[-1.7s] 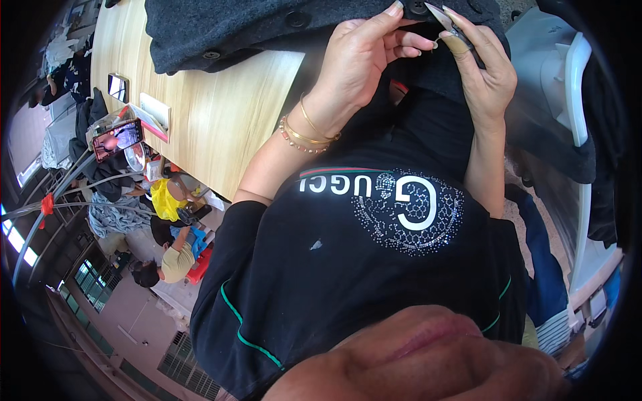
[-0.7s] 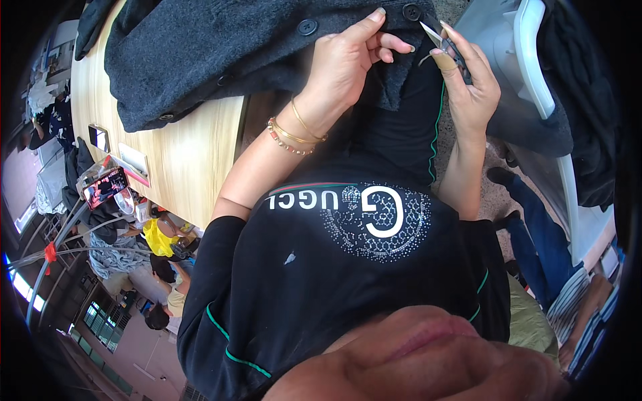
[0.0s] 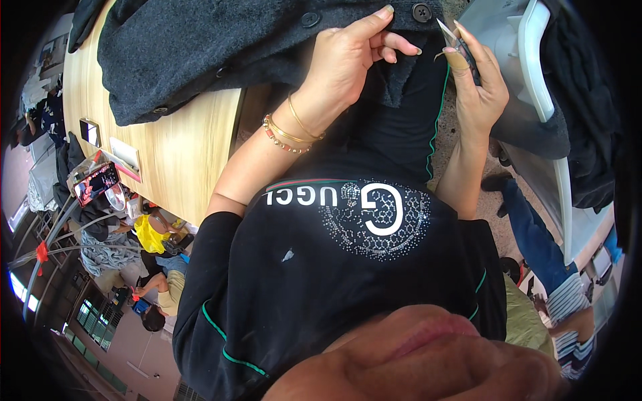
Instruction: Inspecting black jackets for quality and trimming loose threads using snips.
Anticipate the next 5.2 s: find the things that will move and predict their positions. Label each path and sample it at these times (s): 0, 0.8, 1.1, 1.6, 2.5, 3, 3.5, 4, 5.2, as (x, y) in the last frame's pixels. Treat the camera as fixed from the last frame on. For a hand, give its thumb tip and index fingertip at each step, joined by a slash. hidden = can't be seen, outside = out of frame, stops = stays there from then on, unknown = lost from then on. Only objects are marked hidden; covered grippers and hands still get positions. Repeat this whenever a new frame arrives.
metal thread snips: (453, 42) (447, 42) (452, 44) (452, 45) (345, 31) (124, 158) (123, 162) stops
charcoal buttoned jacket: (251, 46) (240, 52) (241, 54) (246, 51) (225, 46) (188, 26) (190, 9) hidden outside
left hand: (379, 10)/(401, 32) (378, 16)/(401, 38) (375, 15)/(398, 41) (381, 15)/(402, 41) (348, 61)/(350, 32) (106, 151)/(115, 143) (102, 173)/(98, 164) (154, 357)/(156, 374) (264, 338)/(257, 369)
right hand: (444, 50)/(457, 27) (434, 52)/(446, 23) (440, 51)/(452, 24) (440, 53)/(451, 24) (351, 46)/outside (200, 91)/(163, 103) (200, 50)/(170, 49) unknown

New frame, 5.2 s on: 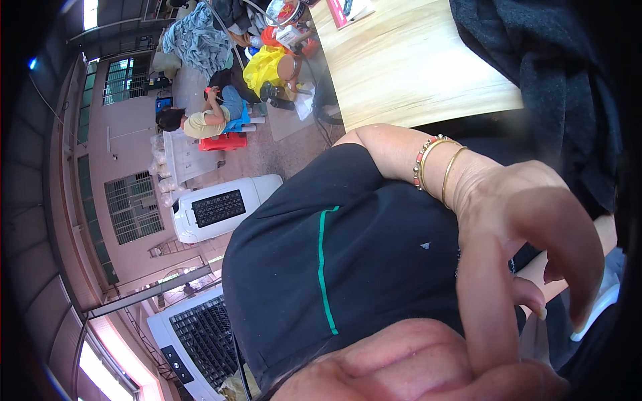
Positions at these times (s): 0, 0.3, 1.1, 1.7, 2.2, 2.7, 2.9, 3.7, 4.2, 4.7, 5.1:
charcoal buttoned jacket: (557, 85) (565, 81) hidden (608, 253) (602, 250) (605, 250) (603, 264) hidden (608, 251) (570, 216) (578, 220)
left hand: (519, 302)/(518, 329) (543, 277)/(544, 305) (585, 101)/(591, 81) (520, 22)/(530, 27) unknown
right hand: (580, 132)/(573, 119) (593, 130)/(586, 115) unknown

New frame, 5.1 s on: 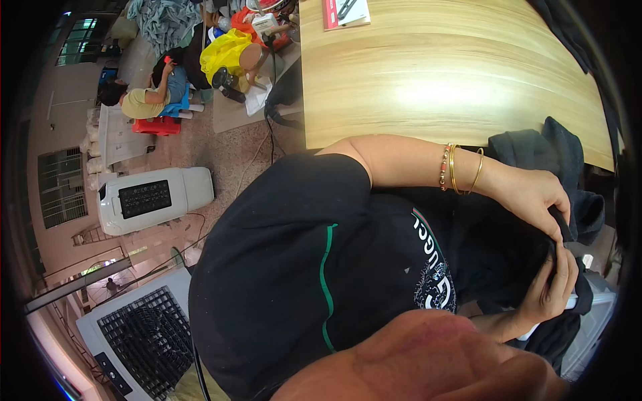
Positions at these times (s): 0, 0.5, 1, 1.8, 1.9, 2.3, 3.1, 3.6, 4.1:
charcoal buttoned jacket: (522, 236) (521, 240) (517, 244) (525, 218) (525, 226) (523, 255) (529, 262) (516, 268) (510, 267)
left hand: (555, 243)/(558, 230) (543, 248)/(556, 238) (544, 247)/(551, 239) (519, 171)/(524, 167) (523, 181)/(530, 178) (562, 199)/(568, 205) (545, 270)/(552, 251) (547, 248)/(548, 244) (531, 254)/(553, 245)
right hand: (555, 255)/(563, 244) (554, 253)/(574, 240) (547, 255)/(557, 253) (529, 289)/(533, 285) (526, 296)/(530, 293) (540, 344)/(548, 337) (534, 290)/(543, 280) (535, 271)/(542, 271) (530, 269)/(543, 260)

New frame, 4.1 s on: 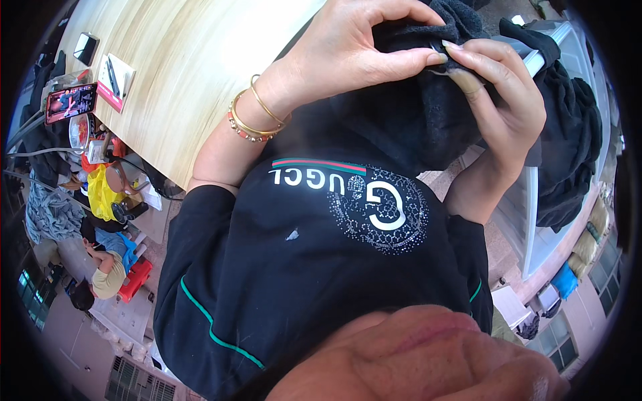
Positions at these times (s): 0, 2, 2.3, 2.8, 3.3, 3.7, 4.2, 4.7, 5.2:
charcoal buttoned jacket: (426, 95) (426, 52) (428, 60) (437, 74) (433, 83) (422, 68) (412, 42) (414, 26) (420, 20)
left hand: (432, 60)/(444, 26) (380, 41)/(375, 33) (372, 41)/(371, 35) (413, 61)/(397, 52) (458, 94)/(450, 72) (448, 95)/(446, 81) (445, 104)/(442, 71) (447, 98)/(452, 70) (456, 87)/(459, 72)
right hand: (454, 73)/(454, 50) (492, 116)/(491, 108) (523, 126)/(524, 118) (540, 146)/(543, 136) (455, 111)/(452, 98) (454, 105)/(455, 93) (457, 99)/(459, 86) (467, 87)/(475, 48) (473, 72)/(479, 61)

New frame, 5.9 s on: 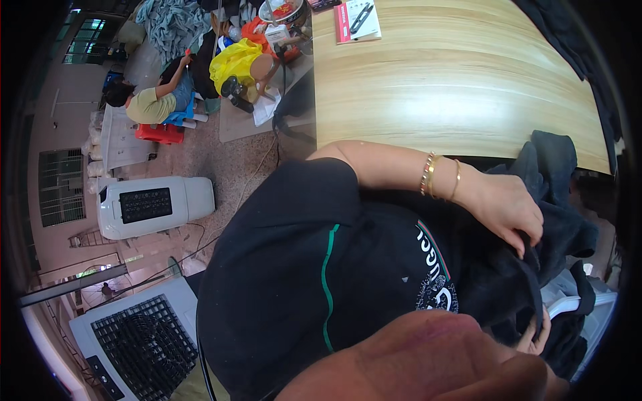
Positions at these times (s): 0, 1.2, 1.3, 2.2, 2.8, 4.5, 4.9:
charcoal buttoned jacket: (532, 246) (538, 224) (542, 224) (548, 226) (549, 236) (548, 332) (541, 354)
left hand: (516, 258)/(525, 244) (523, 279)/(522, 270) (522, 277)/(522, 265) (511, 271)/(526, 258) (505, 252)/(515, 247) (510, 64)/(523, 43) (531, 49)/(527, 21)
right hand: (537, 317)/(540, 310) (513, 291)/(520, 276) (516, 288)/(524, 274) (515, 272)/(535, 258) (509, 262)/(519, 261) (547, 367)/(547, 368) (550, 322)/(563, 318)

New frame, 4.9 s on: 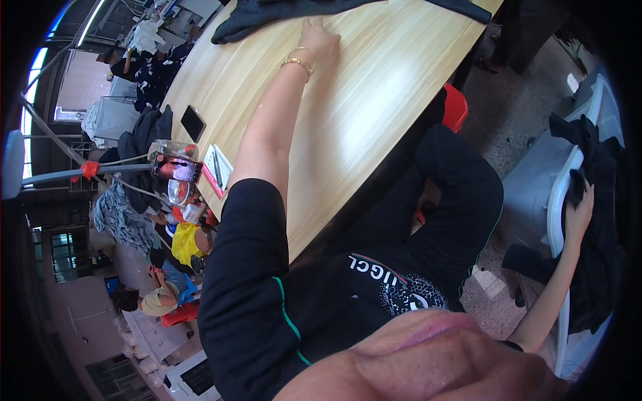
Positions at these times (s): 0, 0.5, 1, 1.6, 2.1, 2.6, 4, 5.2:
metal thread snips: (217, 167) (217, 167) (217, 167) (217, 167) (215, 174) (226, 143) (472, 175) (459, 180)
charcoal buttoned jacket: (592, 231) (591, 214) (598, 214) (602, 185) (596, 200) (580, 249) stops
charcoal buttoned jacket: (291, 10) outside (327, 25) (319, 115) (331, 128) (331, 128) (364, 97) (330, 142)
left hand: (339, 37)/(317, 17) (342, 6)/outside (327, 49)/(324, 35) (323, 156)/(331, 141) (226, 175)/(214, 167) (228, 155)/(226, 159) (332, 37)/(318, 30) (238, 90)/(236, 75)
right hand: (577, 197)/(584, 179) (574, 201)/(583, 186) (573, 203)/(584, 184) (603, 202)/(608, 182) (593, 188)/(592, 172) (565, 182)/(577, 169) (462, 178)/(452, 164) (441, 185)/(436, 171)

